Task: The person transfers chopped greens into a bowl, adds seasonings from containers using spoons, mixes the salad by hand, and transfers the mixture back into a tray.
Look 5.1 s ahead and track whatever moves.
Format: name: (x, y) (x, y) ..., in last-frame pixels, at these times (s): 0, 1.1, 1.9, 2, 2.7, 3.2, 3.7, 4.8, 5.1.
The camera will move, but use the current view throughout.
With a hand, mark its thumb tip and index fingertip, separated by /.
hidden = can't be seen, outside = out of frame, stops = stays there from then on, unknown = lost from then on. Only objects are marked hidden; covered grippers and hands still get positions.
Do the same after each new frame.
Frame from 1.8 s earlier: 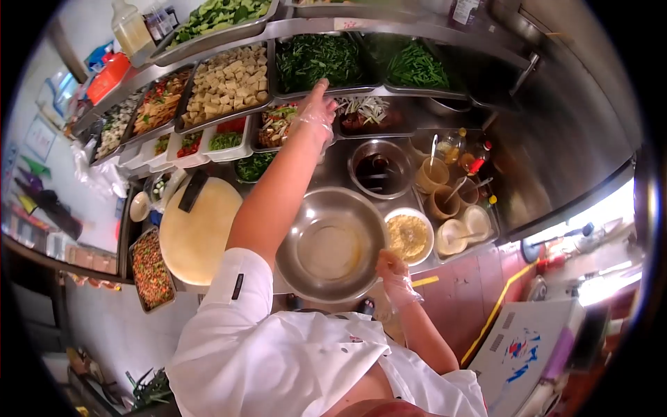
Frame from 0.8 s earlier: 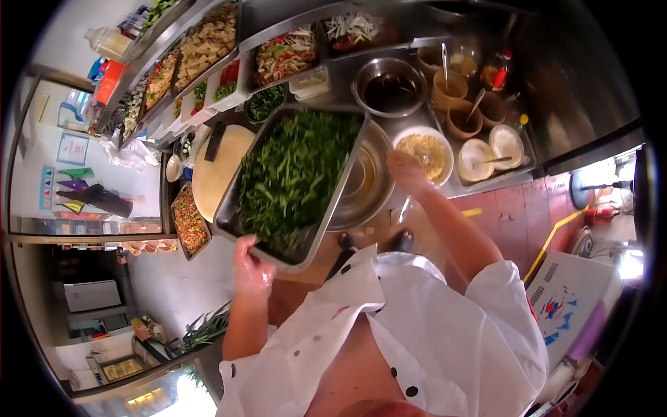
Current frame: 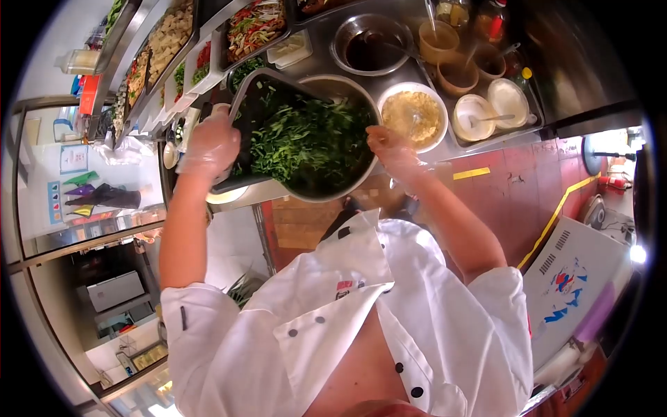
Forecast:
large steel mixing bowl: (321, 136) (317, 129) (317, 129) (317, 129) (317, 129) (317, 129) (317, 129) (314, 120) (314, 129)
rectangular steel tray for greens: (273, 130) (256, 135) (235, 180) (231, 176) (223, 155) stops
chopped leafy greens: (305, 141) (306, 152) (284, 153) (285, 154) (286, 129) (266, 143) (266, 143) (313, 123) (318, 129)
left hand: (231, 129)/(224, 110) (205, 169)/(191, 143) (232, 217)/(234, 212) (225, 214)/(226, 209) (246, 187)/(246, 182) (154, 72)/(164, 68) (212, 132)/(216, 119) (284, 165)/(279, 165) (284, 177)/(281, 179)
right hand: (370, 139)/(370, 131) (320, 156)/(323, 148) (319, 176)/(315, 139) (322, 179)/(317, 141) (327, 148)/(321, 121) (310, 165)/(318, 135) (256, 146)/(268, 127) (418, 130)/(415, 111) (407, 163)/(400, 155)

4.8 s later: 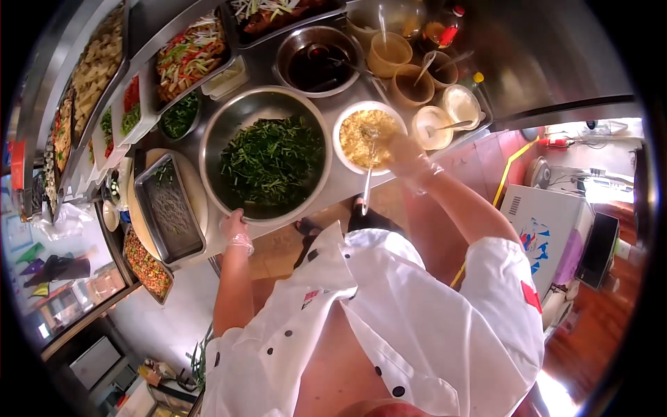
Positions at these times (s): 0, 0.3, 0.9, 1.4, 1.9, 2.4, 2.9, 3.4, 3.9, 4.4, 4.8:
large steel mixing bowl: (266, 155) (267, 167) (275, 184) (278, 190) (278, 184) (276, 166) (285, 158) stops
chopped leafy greens: (270, 162) (275, 168) (273, 194) (276, 202) (275, 196) (280, 173) (287, 164) stops
long steel serving spoon: (370, 167) (370, 167) (386, 149) (401, 140) (379, 138) (370, 158) stops
left hand: (241, 209)/(235, 211) (245, 223)/(241, 226) (242, 232)/(237, 230) (246, 238)/(243, 234) (244, 231)/(239, 228) (243, 212)/(240, 216) (280, 210)/(273, 198) (406, 203)/(406, 196) (373, 214)/(377, 200) (313, 278)/(315, 279) (312, 277)/(313, 279)
right hand: (384, 153)/(378, 133) (375, 186)/(366, 179) (391, 159)/(391, 152) (416, 142)/(411, 148) (387, 165)/(382, 156) (401, 180)/(394, 161) (463, 125)/(472, 121) (459, 113)/(454, 103) (451, 111)/(449, 114) (454, 122)/(451, 127) (467, 117)/(464, 126)

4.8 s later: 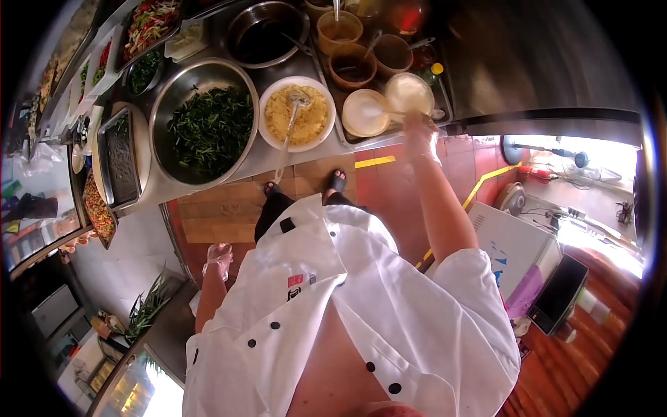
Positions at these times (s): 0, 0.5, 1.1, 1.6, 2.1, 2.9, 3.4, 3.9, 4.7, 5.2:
small metal seasoning spoon: (386, 112) (378, 112) (391, 111) (390, 108) (219, 105) (167, 97) (330, 96) (419, 107) (367, 86) (201, 101)
left hand: (230, 246)/(231, 248) (219, 237)/(219, 239) (208, 222)/(206, 228) (211, 217)/(210, 224) (210, 226)/(214, 229) (202, 237)/(205, 239) (211, 235)/(211, 237) (230, 226)/(230, 233) (223, 227)/(224, 231) (208, 244)/(209, 245)
right hand: (410, 108)/(406, 118) (397, 108)/(399, 113) (416, 109)/(411, 116) (420, 106)/(411, 121) (256, 87)/(256, 100) (177, 97)/(181, 98) (362, 104)/(361, 102) (432, 110)/(430, 113) (403, 92)/(395, 101) (213, 90)/(218, 100)

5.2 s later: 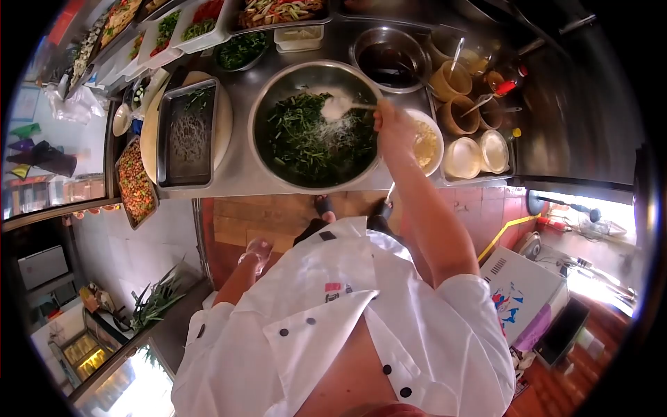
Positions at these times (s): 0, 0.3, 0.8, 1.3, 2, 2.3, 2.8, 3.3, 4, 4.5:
large steel mixing bowl: (318, 127) (318, 127) (318, 127) (330, 133) (432, 125) (439, 123) (450, 122) (450, 123) (435, 124) (438, 124)
chopped leafy greens: (317, 138) (317, 138) (317, 138) (323, 145) (410, 136) (416, 133) (425, 131) (426, 133) (412, 130) (416, 130)
small metal seasoning spoon: (348, 105) (317, 108) (483, 167) (492, 159) stops
small metal sauce ladle: (511, 111) (511, 111) (511, 111) (511, 111) (507, 111) (495, 109) (491, 111) (501, 120) (489, 115) (508, 120)
left hand: (270, 250)/(269, 251) (260, 248)/(261, 247) (260, 186)/(271, 188) (285, 183)/(284, 181) (384, 148)/(376, 146) (397, 139)/(385, 133) (414, 134)/(406, 121) (416, 133)/(406, 121) (408, 132)/(398, 114) (409, 132)/(396, 114)
right hand: (380, 101)/(375, 112) (343, 104)/(345, 107) (505, 169)/(502, 170) (512, 158)/(518, 156) (516, 108)/(519, 111) (504, 104)/(503, 108) (505, 97)/(500, 105) (515, 122)/(509, 127) (513, 149)/(513, 141) (520, 137)/(518, 134)

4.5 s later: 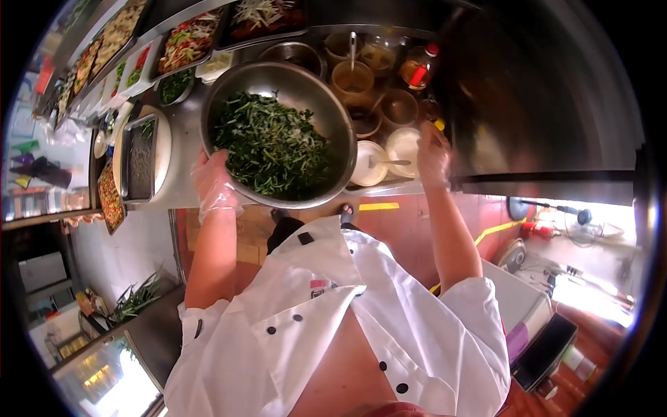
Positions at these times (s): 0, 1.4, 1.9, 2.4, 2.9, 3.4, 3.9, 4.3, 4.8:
large steel mixing bowl: (278, 134) (277, 135) (279, 134) (276, 135) (272, 135) (274, 135) (275, 135) (275, 136) (209, 156)
chopped leafy greens: (270, 144) (270, 144) (270, 144) (268, 144) (266, 144) (266, 145) (266, 144) (271, 148) (211, 168)
small metal sauce ladle: (409, 113) (409, 110) (412, 110) (346, 111) (284, 108) (285, 108) (301, 120) (408, 110) (408, 110)
left hand: (223, 151)/(218, 137) (221, 150)/(220, 141) (220, 151)/(218, 138) (220, 150)/(218, 141) (221, 149)/(216, 142) (221, 152)/(218, 141) (221, 152)/(216, 137) (214, 155)/(213, 147) (159, 196)/(161, 192)
right hand: (424, 130)/(425, 127) (430, 124)/(429, 121) (431, 108)/(428, 115) (386, 117)/(382, 114) (327, 156)/(316, 149) (325, 159)/(311, 151) (333, 162)/(324, 148) (434, 129)/(431, 127) (406, 114)/(433, 104)

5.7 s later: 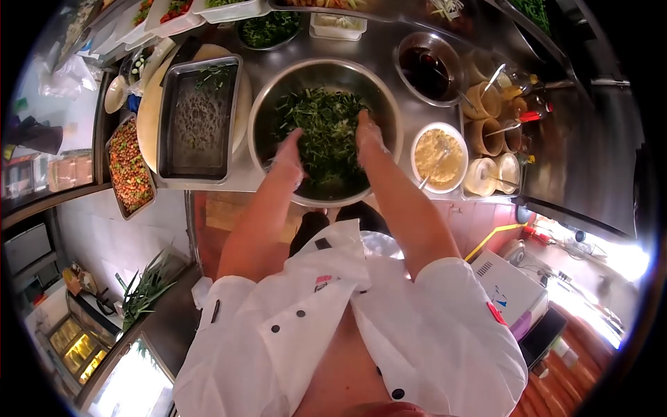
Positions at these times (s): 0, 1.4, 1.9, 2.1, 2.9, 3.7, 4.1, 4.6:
chopped leafy greens: (323, 133) (325, 130) (318, 124) (322, 113) (331, 131) (323, 121) (328, 123) (331, 125)
left hand: (304, 128)/(308, 138) (305, 124)/(304, 134) (292, 132)/(296, 135) (316, 119)/(320, 123) (316, 111)/(301, 106) (305, 125)/(313, 125) (314, 125)/(315, 117) (331, 97)/(313, 92)
right hand: (362, 109)/(367, 121) (364, 122)/(355, 132) (347, 106)/(360, 100) (336, 105)/(341, 124) (353, 109)/(361, 121) (340, 100)/(342, 100) (336, 114)/(349, 116) (348, 93)/(349, 105)

